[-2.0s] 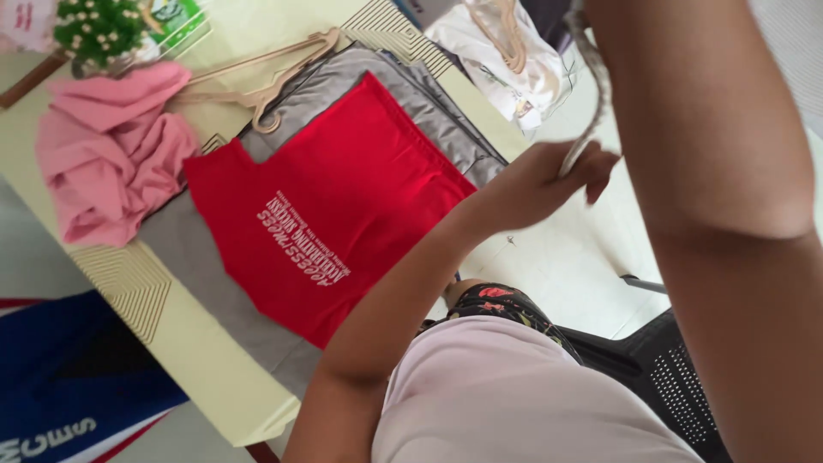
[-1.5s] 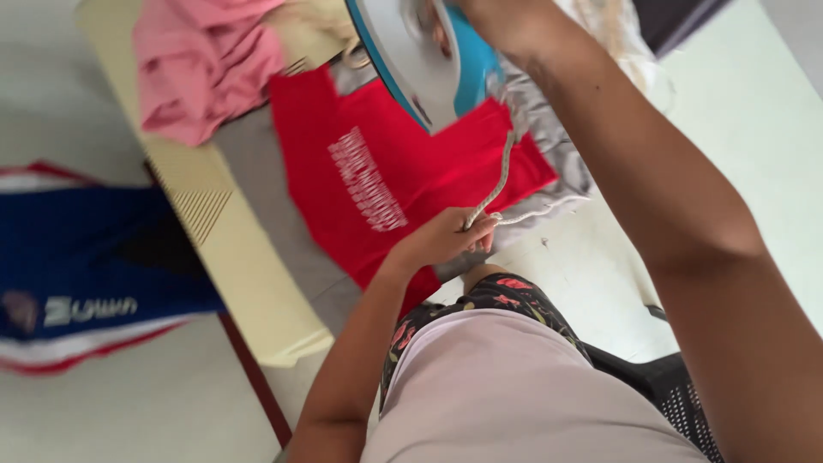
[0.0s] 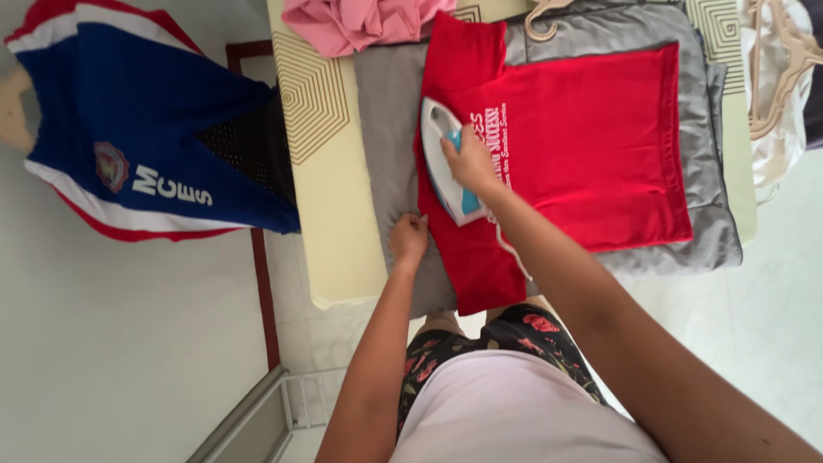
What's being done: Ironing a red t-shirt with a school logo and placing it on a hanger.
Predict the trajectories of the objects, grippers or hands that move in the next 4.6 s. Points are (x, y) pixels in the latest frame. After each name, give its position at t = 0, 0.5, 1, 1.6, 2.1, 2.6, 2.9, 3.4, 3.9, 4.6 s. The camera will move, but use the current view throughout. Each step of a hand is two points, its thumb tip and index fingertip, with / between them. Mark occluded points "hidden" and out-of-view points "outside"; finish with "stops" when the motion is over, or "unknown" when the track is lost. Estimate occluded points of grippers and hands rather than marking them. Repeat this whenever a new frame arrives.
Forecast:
white and blue iron: (453, 162) (450, 174) (442, 175) (449, 189) (472, 171) (468, 156) (459, 162) (555, 160) (596, 175) (553, 214)
left hand: (426, 213)/(418, 221) (405, 214)/(403, 212) (404, 217)/(397, 207) (403, 217)/(396, 207) (422, 176)/(411, 178) (428, 184)/(420, 188) (408, 178)/(414, 185) (414, 188)/(412, 199) (405, 205)/(395, 211) (389, 219)/(385, 224)
right hand: (441, 134)/(459, 135) (439, 148)/(455, 153) (432, 160)/(450, 163) (437, 172)/(457, 170) (466, 151)/(482, 157) (458, 128)/(478, 130) (448, 141)/(468, 140) (557, 151)/(575, 146) (583, 188)/(596, 162) (541, 230)/(544, 207)

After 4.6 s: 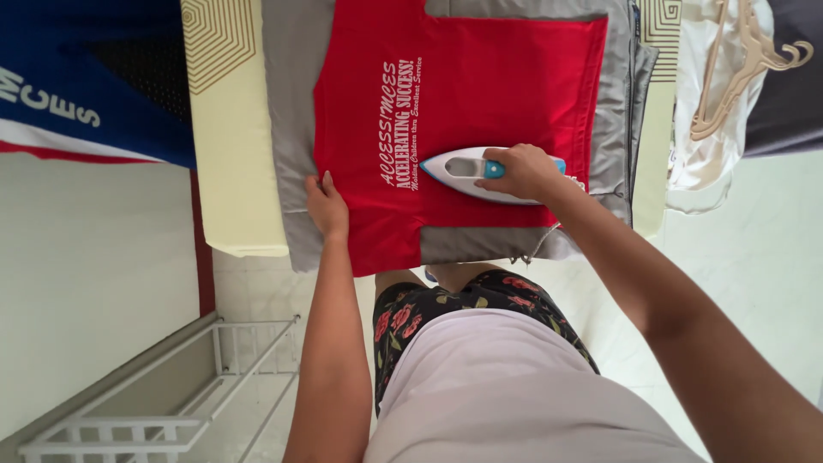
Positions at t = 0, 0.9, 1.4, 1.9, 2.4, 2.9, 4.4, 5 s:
white and blue iron: (494, 175) (542, 202) (507, 196) (478, 181) (478, 152) (475, 115) (465, 91) (467, 79)
left hand: (326, 172)/(322, 178) (327, 172)/(320, 178) (327, 173)/(318, 180) (329, 177)/(317, 177) (406, 128)/(398, 91) (402, 123)/(392, 84) (407, 79)/(398, 32) (407, 76)/(399, 30)
right hand: (480, 191)/(486, 168) (530, 225)/(531, 202) (493, 215)/(500, 195) (465, 176)/(485, 167) (472, 138)/(494, 142) (470, 97)/(492, 106) (460, 62)/(483, 74) (461, 51)/(485, 62)

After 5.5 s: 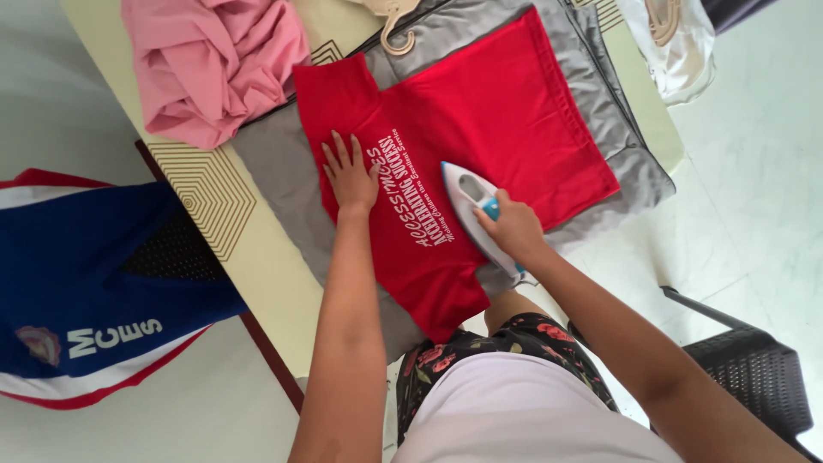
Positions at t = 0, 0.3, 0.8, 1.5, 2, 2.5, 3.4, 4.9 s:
white and blue iron: (484, 219) (483, 192) (461, 153) (467, 182) (506, 181) (508, 179) (466, 128) (526, 169)
left hand: (378, 164)/(352, 133) (423, 180)/(404, 143) (428, 190)/(409, 154) (417, 187)/(398, 153) (447, 206)/(431, 175) (446, 199)/(425, 172) (442, 197)/(422, 170) (478, 201)/(464, 171)
right hand: (476, 209)/(499, 200) (474, 179)/(498, 172) (444, 137)/(466, 130) (453, 170)/(479, 160) (495, 170)/(520, 165) (496, 169)/(520, 160) (453, 109)/(477, 98) (514, 156)/(537, 147)

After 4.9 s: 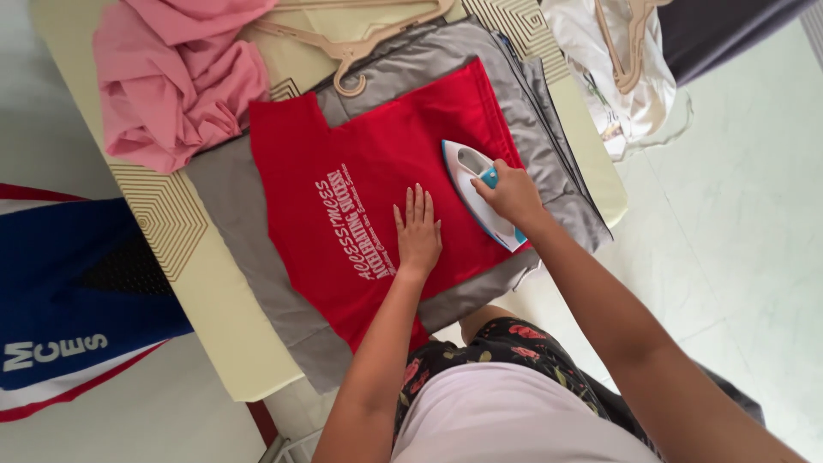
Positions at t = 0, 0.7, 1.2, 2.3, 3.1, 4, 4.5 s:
white and blue iron: (484, 194) (463, 151) (496, 214) (517, 184) (501, 143) (508, 159) (524, 226)
left hand: (440, 222)/(427, 193) (437, 218)/(422, 189) (443, 219)/(430, 189) (462, 211)/(446, 178) (455, 204)/(438, 170) (453, 214)/(435, 181) (450, 239)/(433, 206)
right hand: (472, 181)/(494, 174) (448, 137)/(473, 131) (488, 202)/(511, 196) (505, 172)/(527, 167) (492, 128)/(517, 126) (495, 138)/(515, 139) (511, 211)/(533, 201)

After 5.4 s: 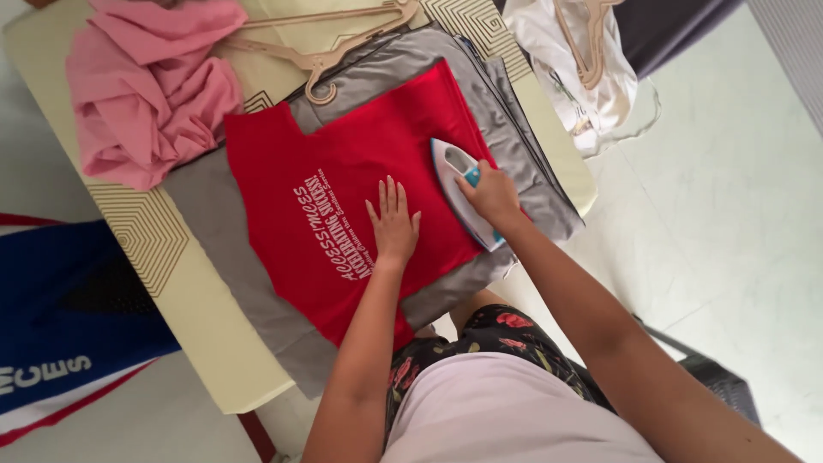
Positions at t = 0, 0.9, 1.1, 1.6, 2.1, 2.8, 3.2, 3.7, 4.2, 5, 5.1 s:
white and blue iron: (467, 193) (441, 149) (460, 183) (468, 173) (468, 148) (464, 200) (446, 193) (583, 56) outside outside outside
left hand: (420, 214)/(399, 184) (419, 212)/(397, 181) (419, 213)/(397, 182) (416, 217)/(397, 184) (415, 217)/(395, 184) (399, 227)/(373, 201) (393, 228)/(365, 204) (427, 118)/(413, 90) (424, 44)/(410, 18) (388, 76)/(373, 53) (349, 110)/(325, 87)
right hand: (454, 180)/(478, 173) (425, 134)/(448, 126) (446, 170)/(469, 160) (456, 159)/(481, 153) (452, 128)/(476, 125) (451, 201)/(471, 189) (432, 191)/(454, 180) (564, 74)/(585, 35) outside (501, 1)/outside (501, 41)/(509, 32)

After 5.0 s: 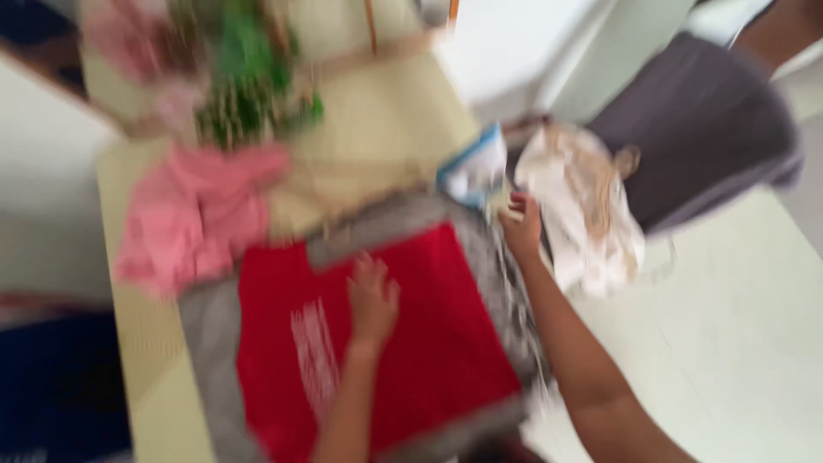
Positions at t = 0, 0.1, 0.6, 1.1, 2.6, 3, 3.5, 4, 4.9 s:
white and blue iron: (477, 172) (477, 172) (477, 172) hidden (325, 306) (320, 311) (318, 314) (323, 295) (335, 296)
red t-shirt with white lettering: (363, 347) (363, 347) (389, 312) (442, 368) (404, 356) stops
left hand: (393, 286)/(380, 266) (354, 314)/(334, 295) (323, 426)/(308, 433) outside (315, 361)/(318, 370) stops
right hand: (496, 219)/(511, 200) (498, 251)/(505, 242) (508, 328)/(524, 318) (570, 361)/(587, 359) (310, 328)/(301, 306) (307, 333)/(305, 310) (305, 340)/(303, 317) (295, 302)/(306, 280) (303, 304)/(313, 279)

